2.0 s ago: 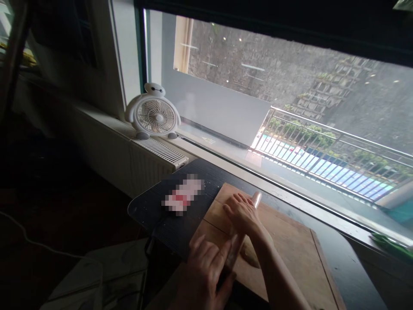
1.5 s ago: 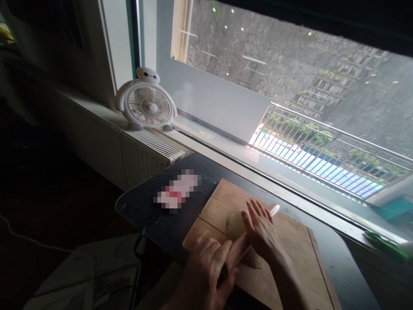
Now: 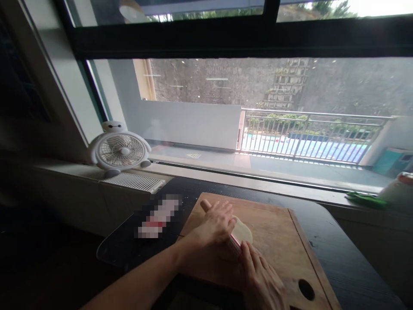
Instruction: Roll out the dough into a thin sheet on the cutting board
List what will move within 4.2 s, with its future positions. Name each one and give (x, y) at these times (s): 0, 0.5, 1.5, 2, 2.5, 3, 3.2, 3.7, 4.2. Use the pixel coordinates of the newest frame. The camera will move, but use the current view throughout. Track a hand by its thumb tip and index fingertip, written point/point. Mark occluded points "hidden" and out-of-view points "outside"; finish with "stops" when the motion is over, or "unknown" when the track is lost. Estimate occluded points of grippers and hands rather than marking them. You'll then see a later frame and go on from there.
wooden rolling pin: (230, 238) (232, 240) (232, 242) (257, 241) (239, 242) (256, 242) (239, 243) (258, 236) (233, 240)
right hand: (254, 269)/(243, 244) (250, 281)/(237, 253) (249, 289)/(241, 259) (273, 288)/(270, 260) (256, 288)/(251, 259) (272, 290)/(264, 260) (260, 290)/(251, 261) (282, 273)/(276, 249) (253, 289)/(242, 268)

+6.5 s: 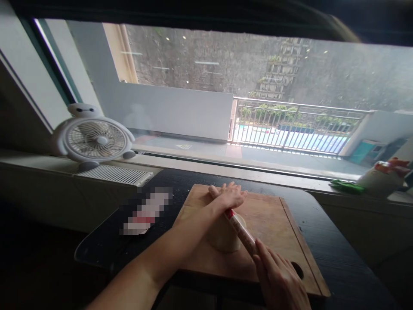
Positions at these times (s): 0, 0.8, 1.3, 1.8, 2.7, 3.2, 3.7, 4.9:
wooden rolling pin: (237, 226) (233, 217) (224, 224) (221, 204) (222, 204) (219, 203) (219, 204) (224, 215)
right hand: (260, 260)/(254, 242) (254, 234)/(248, 231) (245, 214)/(246, 210) unknown

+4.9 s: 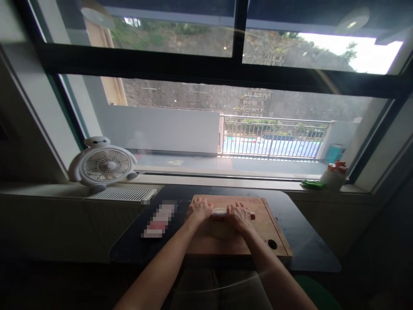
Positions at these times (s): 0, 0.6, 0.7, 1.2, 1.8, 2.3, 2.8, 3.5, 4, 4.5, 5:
wooden rolling pin: (221, 214) (222, 226) (223, 221) (222, 219) (222, 217) (222, 224) (223, 216) (223, 224) (222, 218) (222, 226) (220, 213)
left hand: (210, 204)/(207, 205) (214, 216)/(210, 220) (214, 212)/(211, 216) (215, 209)/(213, 208) (215, 206)/(212, 208) (216, 220)/(212, 217) (216, 206)/(212, 207) (216, 218)/(213, 216) (216, 208)/(213, 209) (215, 221)/(212, 215) (212, 200)/(209, 203)
right hand: (231, 207)/(232, 212) (234, 222)/(234, 223) (234, 216)/(235, 221) (233, 213)/(234, 216) (232, 209)/(234, 211) (234, 223)/(236, 217) (233, 206)/(234, 210) (235, 219)/(236, 216) (234, 209)/(234, 214) (234, 218)/(233, 220) (228, 197)/(230, 202)

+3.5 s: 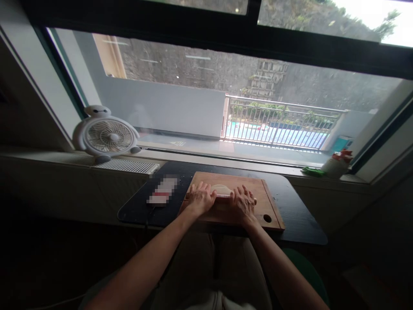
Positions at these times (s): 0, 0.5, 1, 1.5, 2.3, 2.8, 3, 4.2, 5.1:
wooden rolling pin: (221, 198) (222, 193) (221, 199) (220, 189) (206, 200) (212, 209) (207, 204) stops
left hand: (216, 192)/(212, 190) (216, 184)/(213, 184) (214, 194)/(212, 190) (213, 177)/(209, 180) (200, 208)/(200, 201) (205, 222)/(207, 207) (200, 221)/(200, 206) (201, 221)/(203, 206) (199, 217)/(201, 207)
right hand: (234, 194)/(234, 192) (234, 186)/(233, 191) (233, 193)/(232, 196) (228, 175)/(229, 180) (202, 176)/(205, 176) (219, 184)/(218, 181) (210, 179)/(210, 176) (203, 180)/(204, 175) (211, 180)/(211, 182)

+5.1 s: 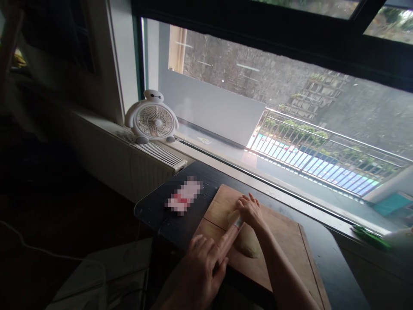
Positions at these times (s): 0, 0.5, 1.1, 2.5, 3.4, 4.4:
wooden rolling pin: (231, 235) (225, 224) (235, 233) (227, 226) (243, 213) (242, 216)
left hand: (223, 257)/(228, 241) (216, 238)/(218, 226) (217, 248)/(224, 232) (214, 240)/(217, 227) (231, 213)/(232, 205) (229, 220)/(231, 209)
right hand: (240, 202)/(238, 203) (235, 195)/(235, 189) (252, 225)/(253, 215) (237, 197)/(238, 198) unknown

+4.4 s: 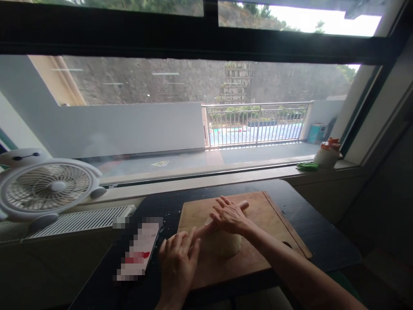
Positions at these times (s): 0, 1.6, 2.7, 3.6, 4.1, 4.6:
wooden rolling pin: (210, 226) (226, 221) (224, 237) (223, 237) (221, 240) (227, 230)
left hand: (198, 242)/(196, 228) (223, 209)/(223, 203) unknown
right hand: (212, 214)/(212, 208) (240, 237)/(236, 225) (245, 257)/(238, 242) (242, 254)/(237, 244) (240, 261)/(237, 251) (247, 245)/(244, 241)

